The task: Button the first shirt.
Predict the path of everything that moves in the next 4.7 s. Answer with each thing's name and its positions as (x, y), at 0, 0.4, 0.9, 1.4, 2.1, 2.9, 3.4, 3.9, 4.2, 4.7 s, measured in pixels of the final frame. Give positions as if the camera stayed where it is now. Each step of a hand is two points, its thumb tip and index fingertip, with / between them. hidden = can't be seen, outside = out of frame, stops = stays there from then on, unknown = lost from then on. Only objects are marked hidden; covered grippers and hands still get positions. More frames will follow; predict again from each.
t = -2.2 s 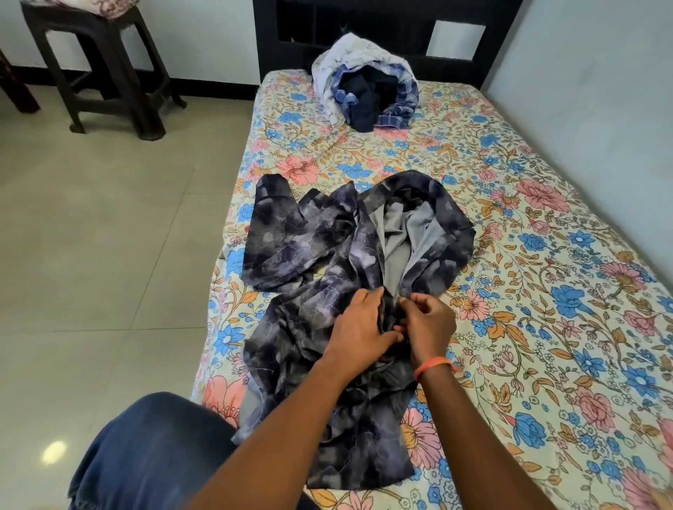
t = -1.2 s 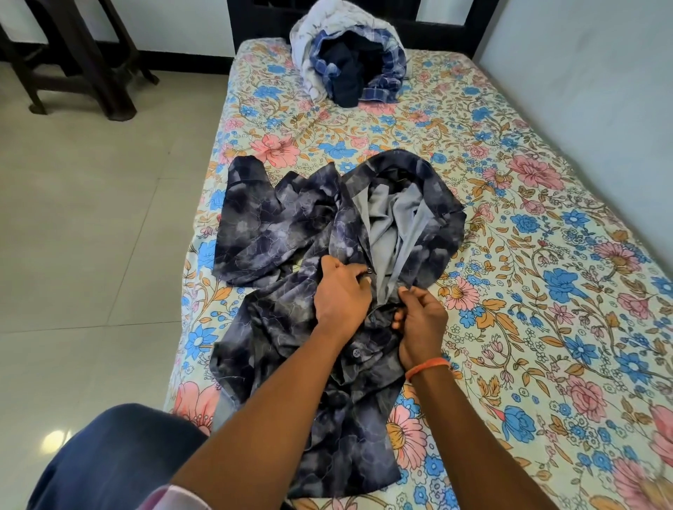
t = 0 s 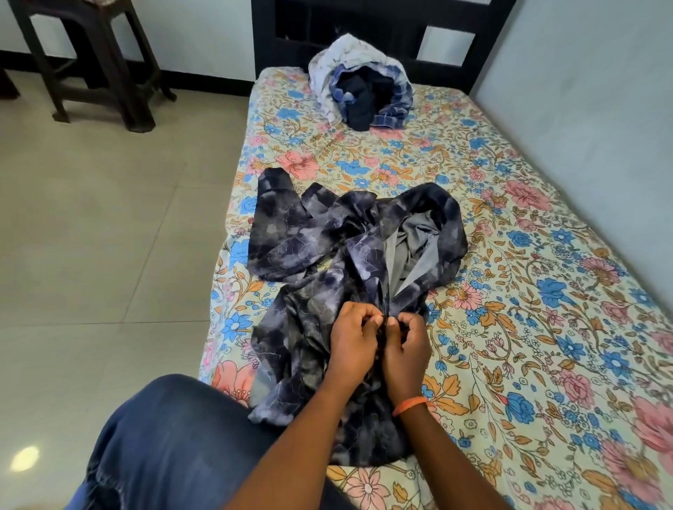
left hand: (374, 316)/(382, 319) (373, 314)/(381, 318) (378, 314)/(385, 318) (392, 316)/(395, 325) (374, 309)/(380, 320) (402, 317)/(399, 296) (378, 275)/(375, 292) (392, 271)/(400, 258) (415, 265)/(415, 270) (417, 262)/(420, 268)
right hand: (393, 317)/(394, 319) (389, 320)/(389, 323) (390, 326)/(389, 319) (385, 320)/(386, 323) (381, 322)/(385, 318) (425, 274)/(432, 286) (420, 275)/(422, 282) (435, 286)/(436, 286) (430, 287)/(435, 287) (442, 279)/(442, 282)

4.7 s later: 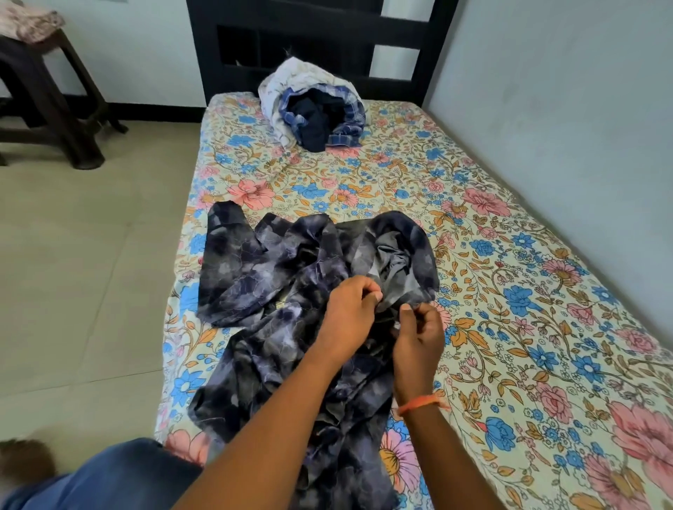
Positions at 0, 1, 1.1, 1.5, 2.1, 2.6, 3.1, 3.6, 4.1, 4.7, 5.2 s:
dark purple-grey patterned shirt: (313, 321) (314, 339) (314, 340) (312, 340) stops
left hand: (377, 291)/(379, 297) (360, 367)/(367, 369) (356, 371)/(362, 372) (352, 373)/(365, 370) (357, 371)/(359, 367) (355, 373)/(358, 365) (364, 378)/(364, 367) (357, 372)/(361, 368) (355, 375)/(360, 370) (359, 380)/(359, 376) (356, 385)/(357, 377)
right hand: (404, 306)/(404, 310) (373, 374)/(374, 376) (370, 375)/(370, 376) (371, 372)/(371, 372) (368, 375)/(368, 374) (371, 386)/(363, 376) (364, 381)/(365, 383) (363, 387)/(358, 378) (366, 384)/(364, 378) (361, 386)/(366, 378) (358, 388)/(363, 380)

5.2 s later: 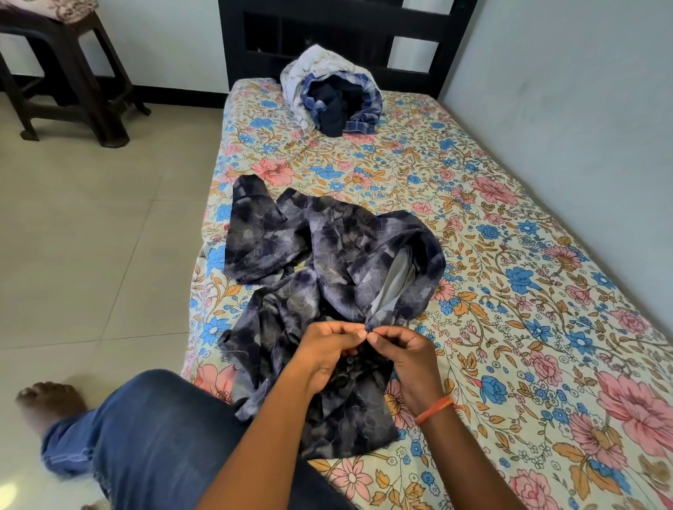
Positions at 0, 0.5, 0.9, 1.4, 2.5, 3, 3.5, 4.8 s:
left hand: (366, 337)/(367, 330) (361, 329)/(366, 328) (360, 329)/(368, 329) (360, 330)/(367, 326) (358, 328)/(365, 325) (359, 327)/(363, 318) (351, 326)/(360, 341) (343, 309)/(341, 308)
right hand: (368, 339)/(372, 333) (367, 341)/(373, 333) (371, 334)/(373, 329) (367, 332)/(367, 334) (369, 338)/(367, 341) (371, 336)/(371, 337) (365, 335)/(365, 337) (384, 307)/(383, 316)

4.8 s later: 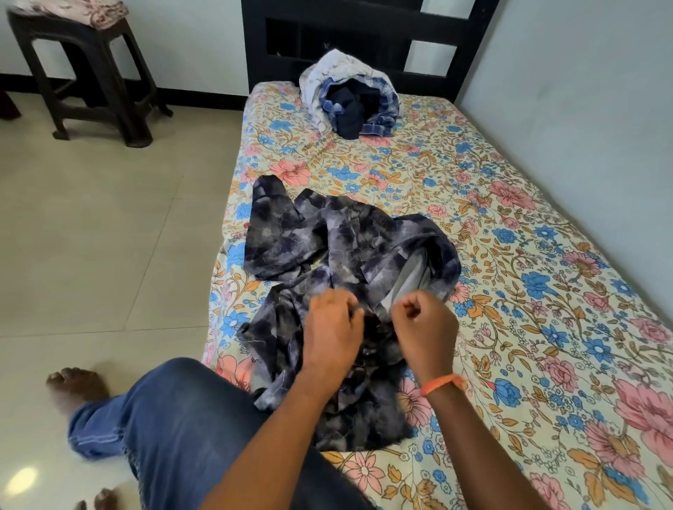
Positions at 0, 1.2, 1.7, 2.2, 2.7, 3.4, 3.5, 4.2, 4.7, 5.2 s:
dark purple-grey patterned shirt: (345, 292) (339, 299) (345, 313) (342, 317) stops
left hand: (359, 307)/(356, 306) (273, 238)/(270, 246) (348, 381)/(340, 383) (354, 341)/(334, 309) (308, 317)/(312, 336) (323, 343)/(338, 292) (325, 355)/(349, 304) (329, 344)/(342, 336) (339, 351)/(347, 342) (337, 349)/(340, 337)
right hand: (399, 306)/(398, 315) (317, 248)/(317, 237) (347, 296)/(339, 288) (338, 320)/(319, 320) (340, 304)/(336, 299) (344, 334)/(343, 322) (345, 340)/(343, 325) (347, 330)/(346, 325) (346, 332)/(341, 337) (337, 335)/(336, 344)

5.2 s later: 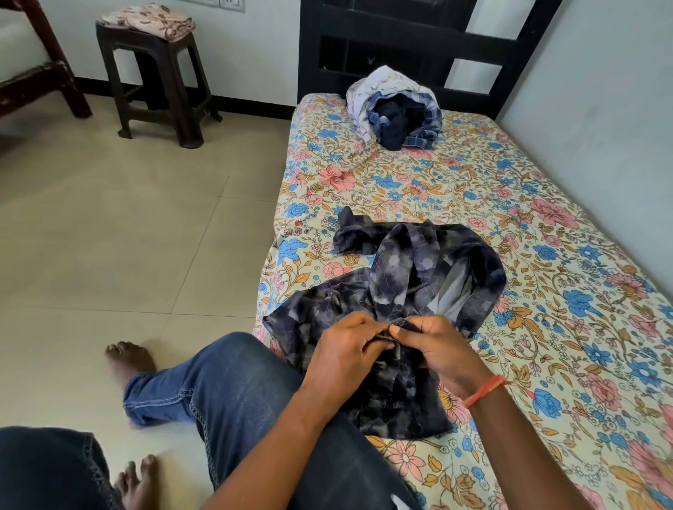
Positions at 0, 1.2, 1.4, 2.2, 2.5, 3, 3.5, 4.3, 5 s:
dark purple-grey patterned shirt: (391, 311) (390, 312) (389, 312) (390, 314) (398, 312) (390, 310) (401, 314) (408, 307) (386, 308)
left hand: (390, 339)/(392, 328) (368, 326)/(371, 340) (367, 326)/(360, 345) (348, 289)/(349, 291) (391, 287)/(372, 261) (327, 261)/(321, 247) (447, 293)/(432, 272) (419, 227)/(417, 179) (433, 327)/(442, 332)
right hand: (389, 327)/(386, 336) (379, 337)/(384, 342) (379, 333)/(381, 339) (403, 228)/(402, 234) (369, 230)/(373, 224) (528, 214)/(522, 215) (543, 235)/(531, 237) (534, 277)/(560, 312) (472, 306)/(491, 283)

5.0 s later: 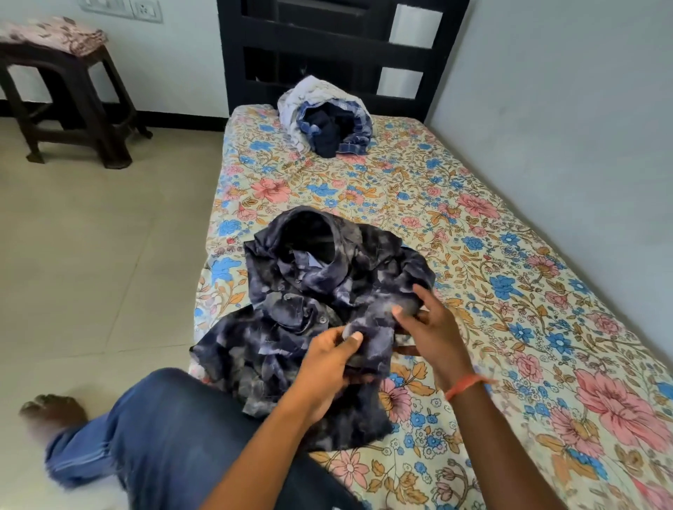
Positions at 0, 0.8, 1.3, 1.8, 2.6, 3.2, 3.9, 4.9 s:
dark purple-grey patterned shirt: (316, 321) (296, 329) (300, 326) stops
left hand: (361, 334)/(371, 337) (318, 334)/(326, 335) (307, 333)/(302, 326) (320, 339)/(318, 333) (331, 349)/(331, 354) (325, 350)/(330, 356) (323, 350)/(327, 356) (324, 346)/(324, 373)
right hand: (396, 307)/(414, 282) (340, 309)/(366, 346) (323, 371)/(358, 327) (345, 335)/(340, 332) (343, 338)/(342, 337) (340, 348)/(337, 343) (339, 348)/(337, 344) (330, 358)/(332, 361)

